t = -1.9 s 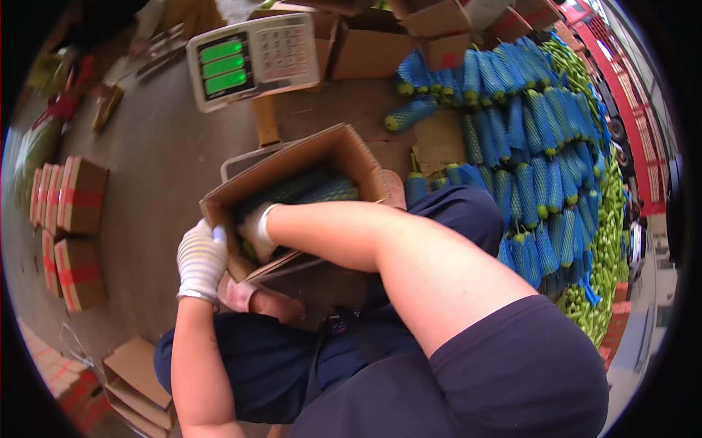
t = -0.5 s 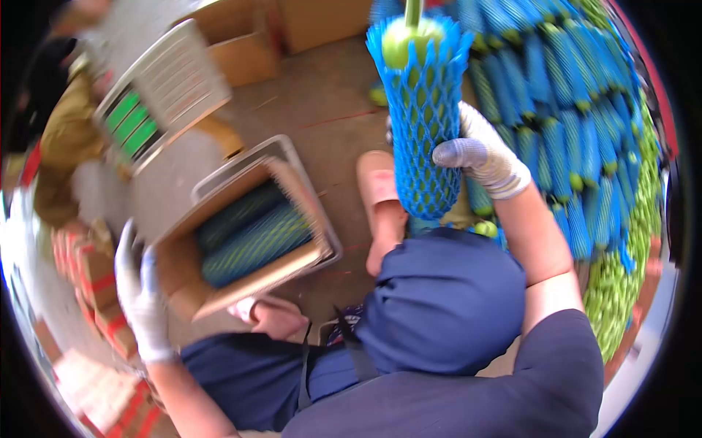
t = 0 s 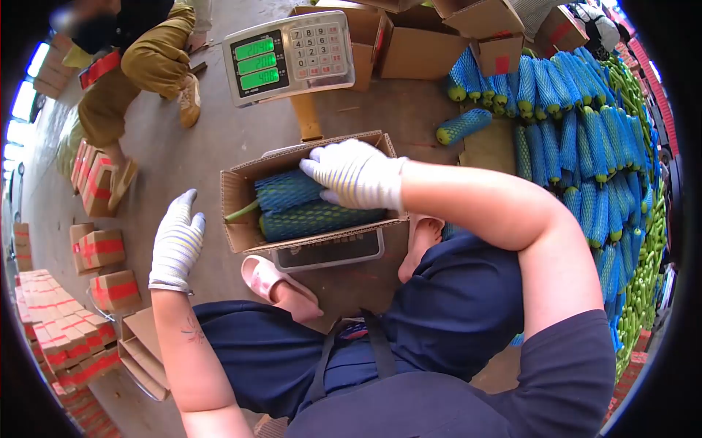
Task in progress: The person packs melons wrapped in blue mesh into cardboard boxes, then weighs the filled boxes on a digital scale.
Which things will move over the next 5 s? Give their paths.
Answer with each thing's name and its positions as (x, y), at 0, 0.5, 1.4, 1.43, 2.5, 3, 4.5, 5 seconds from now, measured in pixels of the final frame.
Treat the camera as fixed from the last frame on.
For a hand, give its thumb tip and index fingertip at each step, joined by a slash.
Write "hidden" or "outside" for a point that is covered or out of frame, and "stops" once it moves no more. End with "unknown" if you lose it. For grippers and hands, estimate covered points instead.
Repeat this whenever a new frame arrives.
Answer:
cardboard box with red tape: (310, 192) (310, 192) (310, 192) (310, 192) (185, 287) (135, 249) (130, 241) (130, 241)
cardboard box with red tape: (477, 15) (477, 15) (477, 15) (477, 15) (477, 15) (477, 15) (477, 15) outside
stemmed melon in blue mesh: (307, 186) (324, 178) (324, 178) (324, 178) (176, 291) (125, 258) (113, 248) (113, 248)
left hand: (199, 217)/(192, 191) (280, 211)/(281, 176) (277, 192)/(278, 164) (265, 191)/(261, 161) (200, 335)/(211, 332) (146, 272)/(150, 270) (202, 339)/(185, 323) (211, 308)/(205, 298)
right hand: (327, 190)/(315, 171) (520, 182)/(528, 170) (520, 216)/(530, 205) (516, 212)/(525, 200) (216, 250)/(197, 224) (369, 214)/(354, 165) (422, 214)/(408, 174) (464, 17)/outside

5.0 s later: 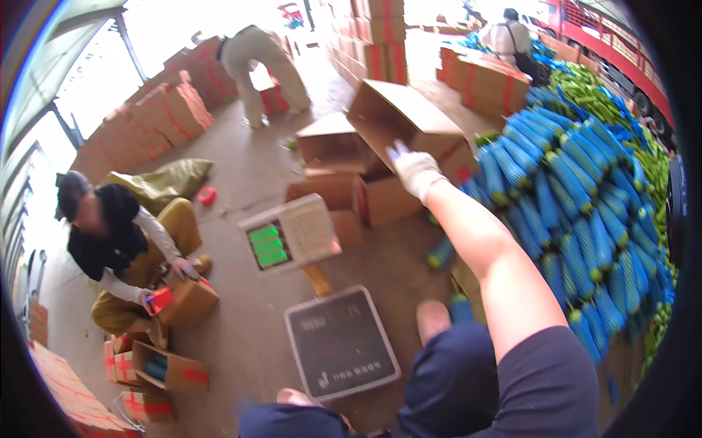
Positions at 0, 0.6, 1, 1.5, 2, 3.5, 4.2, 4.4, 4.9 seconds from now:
cardboard box with red tape: (404, 123) (393, 165) (359, 340) (295, 341) (316, 348) stops
plump melon in blue mesh: hidden hidden hidden (558, 358) (547, 364) (498, 296) (483, 313) stops
left hand: (251, 426)/(245, 420) (185, 384)/(171, 368) (331, 379)/(334, 365) (306, 369)/(304, 356) (354, 355)/(349, 327) (390, 343)/(388, 318) (388, 336)/(379, 321) (398, 328)/(390, 313) (393, 319)/(384, 306)
right hand: (405, 164)/(391, 148) (490, 239)/(487, 200) (421, 331)/(415, 315) (545, 367)/(567, 351) (551, 366)/(541, 360) (505, 317)/(505, 302) (503, 307)/(515, 299) (501, 317)/(517, 304) (517, 308)/(530, 291)

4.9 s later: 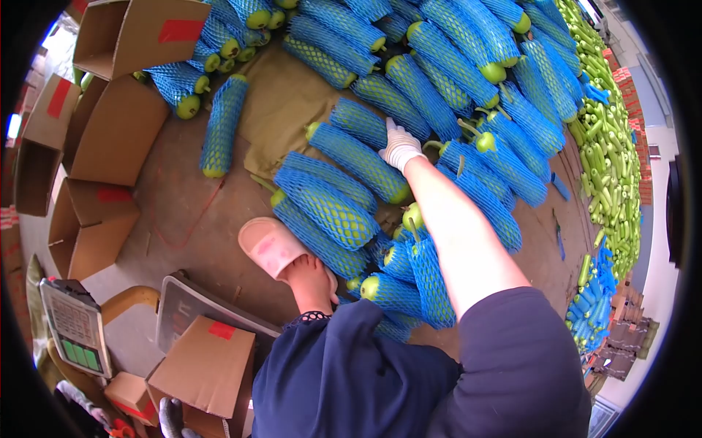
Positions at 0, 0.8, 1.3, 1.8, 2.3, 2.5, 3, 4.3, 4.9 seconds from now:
cardboard box with red tape: (205, 378) (205, 378) (205, 378) (205, 378) (205, 378) (205, 378) (205, 378) (207, 418) (214, 419)
melon in blue mesh: (422, 96) (416, 85) (412, 93) (203, 240) outside (163, 432) (230, 397) (234, 419) (234, 419)
melon in blue mesh: (391, 106) (391, 106) (391, 106) (391, 106) (395, 100) (402, 101) (491, 47) (193, 421) (211, 404)
left hand: (179, 428)/(160, 406) (178, 404)/(162, 382) (215, 378)/(201, 336) (146, 257)/(191, 199) outside outside/(149, 433) (244, 421)/(222, 383) (251, 436)/(247, 423) (251, 437)/(251, 424)
right hand: (380, 152)/(389, 119) (410, 97)/(430, 88) (404, 111)/(427, 80) (335, 103)/(336, 77) (404, 119)/(415, 88) (414, 122)/(419, 98) (523, 87)/(486, 90) (223, 422)/(176, 407) (236, 415)/(208, 389)

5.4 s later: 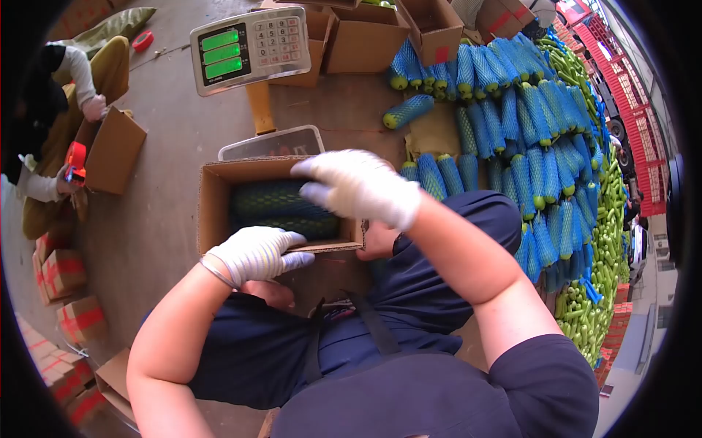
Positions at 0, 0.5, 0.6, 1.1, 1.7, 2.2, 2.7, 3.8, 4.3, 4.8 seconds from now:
melon in blue mesh: (468, 173) (468, 173) (468, 173) (475, 173) (471, 181) (448, 193) (468, 191) stops
melon in blue mesh: hidden hidden hidden hidden hidden hidden hidden (475, 187) (456, 181) (456, 181)
left hand: (302, 253)/(298, 246) (314, 219)/(303, 210) (324, 208)/(317, 197) (286, 222)/(288, 209) (283, 218)/(283, 209) (302, 198)/(301, 183) (299, 203)/(295, 188) (340, 152)/(334, 135) (324, 180)/(317, 171) (323, 171)/(319, 164)
right hand: (306, 191)/(300, 171) (515, 197)/(514, 188) (502, 214)/(504, 204) (474, 179)/(479, 175) (478, 177)/(471, 184) (461, 200)/(454, 195) (487, 186)/(495, 178) (484, 204)/(476, 202) (486, 158)/(500, 156) (478, 128)/(491, 138)

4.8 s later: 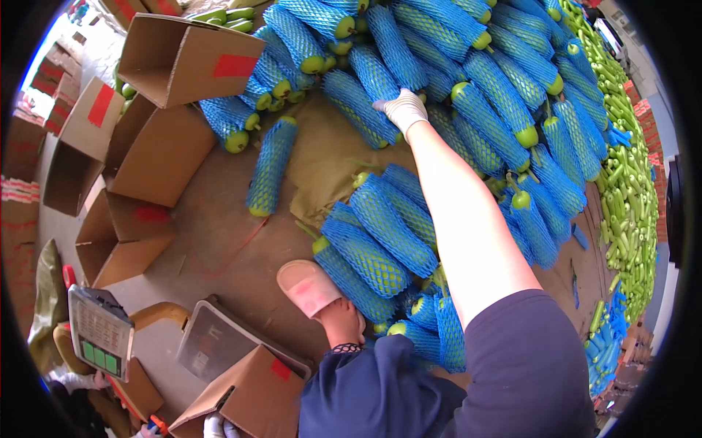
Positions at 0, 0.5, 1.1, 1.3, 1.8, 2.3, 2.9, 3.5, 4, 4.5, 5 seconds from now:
cardboard box with red tape: (244, 400) (244, 400) (244, 413) (236, 411) (234, 417) stops
melon in blue mesh: (408, 186) (408, 186) (408, 186) (408, 186) (408, 186) (408, 186) (422, 193) stops
melon in blue mesh: (376, 79) (268, 356) (255, 437) stops
left hand: (223, 423)/(217, 411) outside outside outside outside outside/(271, 418) (285, 406)/(280, 391) (258, 419)/(254, 403) outside/(228, 435) outside outside
right hand: (370, 105)/(403, 93) (389, 387)/(340, 313) (276, 432)/(261, 418) (279, 425)/(266, 412) (410, 346)/(404, 280) (404, 266)/(412, 229) (407, 223)/(412, 200) (513, 270)/(523, 254) (506, 284)/(520, 260) (546, 260)/(562, 243) (529, 254)/(544, 230)

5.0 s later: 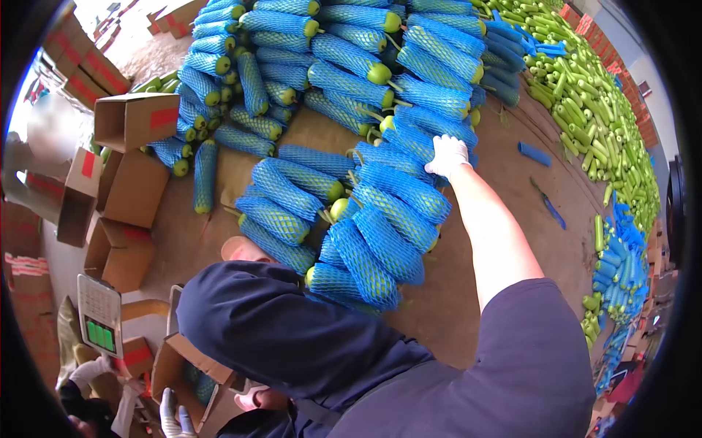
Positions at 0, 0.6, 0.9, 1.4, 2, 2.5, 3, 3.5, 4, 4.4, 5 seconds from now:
cardboard box with red tape: (192, 378) (192, 378) (192, 378) (192, 378) (192, 378) (190, 372) (190, 377) (186, 426) outside outside outside
melon in blue mesh: (205, 387) (205, 387) (205, 387) (205, 387) (205, 387) (205, 387) (205, 387) (195, 426) hidden hidden hidden
long-stemmed melon in blue mesh: (422, 145) (303, 194) (114, 292) (175, 376) (163, 396) (178, 370) (180, 375) (178, 428) outside outside outside
left hand: (181, 406)/(168, 390) (167, 408)/(150, 390) (168, 417)/(153, 402) (176, 427)/(173, 419) (162, 423)/(164, 420) (179, 390)/(173, 390) (157, 401)/(145, 399) outside outside outside unknown
right hand: (428, 171)/(439, 144) (332, 175)/(272, 205) (96, 296)/(99, 293) (192, 385)/(159, 376) (147, 364)/(137, 346) (170, 364)/(159, 349) (196, 370)/(199, 333) (162, 410)/(150, 401) (173, 392)/(162, 376) (130, 359)/(115, 331) unknown

